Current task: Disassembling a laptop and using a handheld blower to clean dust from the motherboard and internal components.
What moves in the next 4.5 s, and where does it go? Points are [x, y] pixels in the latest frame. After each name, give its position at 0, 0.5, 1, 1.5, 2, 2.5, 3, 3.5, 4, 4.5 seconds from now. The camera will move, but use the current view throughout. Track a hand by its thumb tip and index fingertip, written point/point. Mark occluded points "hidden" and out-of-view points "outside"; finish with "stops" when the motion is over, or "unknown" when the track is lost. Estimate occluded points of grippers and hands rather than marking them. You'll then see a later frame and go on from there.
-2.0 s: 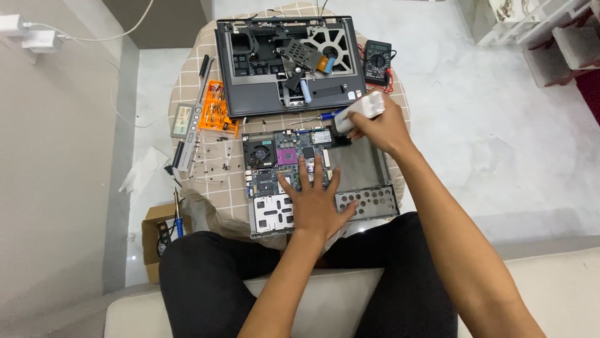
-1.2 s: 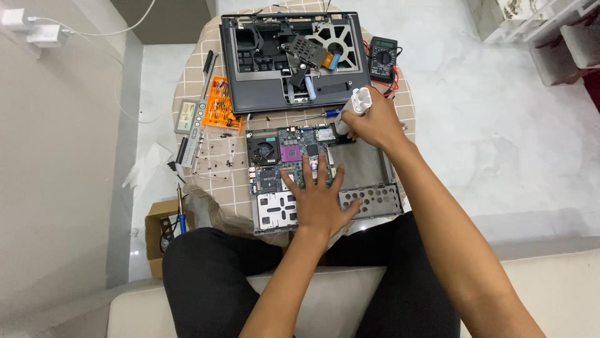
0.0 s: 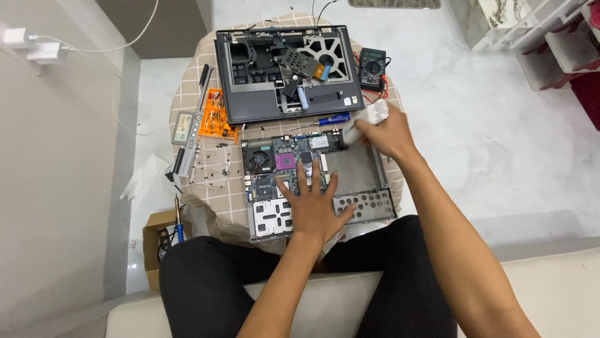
white handheld cleaning brush: [365, 123] [361, 133] [361, 129] [333, 138] [342, 134] [341, 135] [340, 133] [329, 134] [333, 135] [343, 134]
right hand: [354, 124]/[365, 122] [352, 136]/[359, 134] [347, 134]/[354, 126] [328, 149]/[322, 131] [339, 150]/[329, 131] [337, 148]/[326, 131] [336, 146]/[325, 130] [325, 148]/[315, 133] [328, 147]/[316, 132] [341, 146]/[329, 132]

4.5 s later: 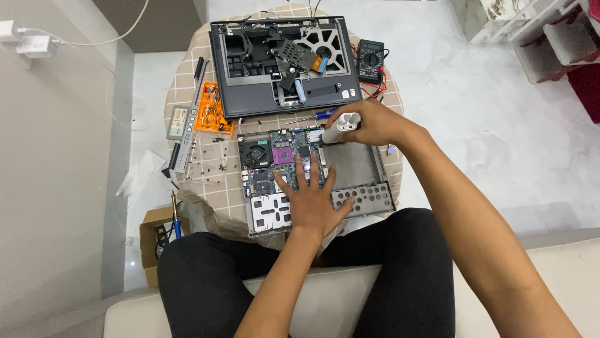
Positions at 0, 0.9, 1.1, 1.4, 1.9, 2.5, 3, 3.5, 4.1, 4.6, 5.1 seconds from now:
white handheld cleaning brush: [341, 127] [378, 112] [381, 111] [375, 112] [385, 130] [389, 151] [383, 152] [383, 150] [386, 150] [385, 149] [387, 145]
left hand: [353, 199]/[333, 169] [354, 199]/[334, 169] [353, 199]/[333, 169] [353, 199]/[334, 169] [356, 197]/[335, 168] [352, 121]/[352, 116] [352, 123]/[355, 122] [351, 119]/[351, 118] [355, 118]/[356, 117] [360, 114]/[360, 118] [355, 116]/[359, 115]
right hand: [339, 139]/[327, 124] [368, 121]/[376, 117] [372, 118]/[379, 113] [366, 118]/[374, 115] [372, 131]/[382, 127] [388, 139]/[384, 143] [380, 141]/[378, 146] [381, 141]/[378, 147] stops

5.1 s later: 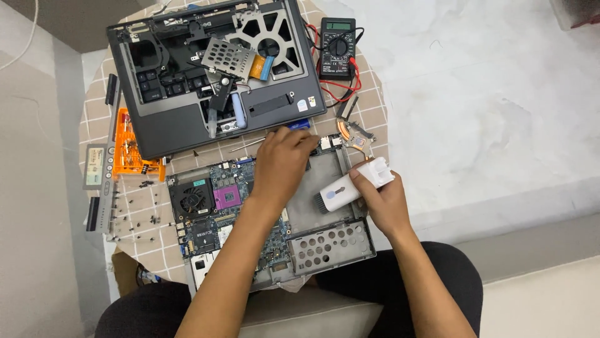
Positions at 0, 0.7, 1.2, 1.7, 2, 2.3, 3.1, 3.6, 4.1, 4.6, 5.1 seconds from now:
white handheld cleaning brush: [355, 185] [356, 186] [354, 186] [354, 186] [349, 186] [362, 182] [314, 152] [313, 150] [311, 149] [300, 156] [300, 150]
left hand: [312, 145]/[317, 142] [311, 141]/[314, 142] [312, 138]/[313, 140] [296, 139]/[296, 143] [259, 194]/[257, 208] [222, 232]/[236, 207] [247, 220]/[250, 200] [245, 212]/[246, 198] [247, 210]/[247, 194] [249, 210]/[249, 194] [251, 208]/[249, 196]
right hand: [348, 175]/[349, 184] [349, 173]/[351, 184] [349, 171]/[349, 177] [349, 173]/[350, 181] [340, 178]/[343, 175] [351, 182]/[355, 167] [305, 163]/[304, 147] [306, 157]/[305, 148] [303, 159]/[303, 146] [307, 155]/[303, 147] [300, 155]/[306, 145]

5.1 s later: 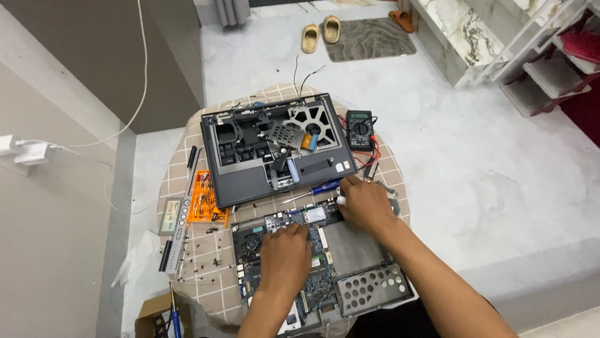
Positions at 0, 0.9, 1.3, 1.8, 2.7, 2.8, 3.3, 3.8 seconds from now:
white handheld cleaning brush: [342, 199] [352, 181] [336, 216] [302, 224] [380, 189] [383, 197] [408, 231] [395, 198]
left hand: [309, 244]/[306, 235] [311, 251]/[308, 237] [267, 277]/[263, 253] [272, 315]/[262, 270] [276, 324]/[265, 267] [277, 326]/[270, 264] [275, 322]/[294, 265] [277, 325]/[296, 260]
right hand: [343, 203]/[347, 195] [342, 186]/[344, 185] [329, 231]/[329, 210] [296, 242]/[301, 227] [368, 194]/[382, 194] [374, 198]/[389, 202] [398, 231]/[413, 235] [388, 197]/[399, 202]

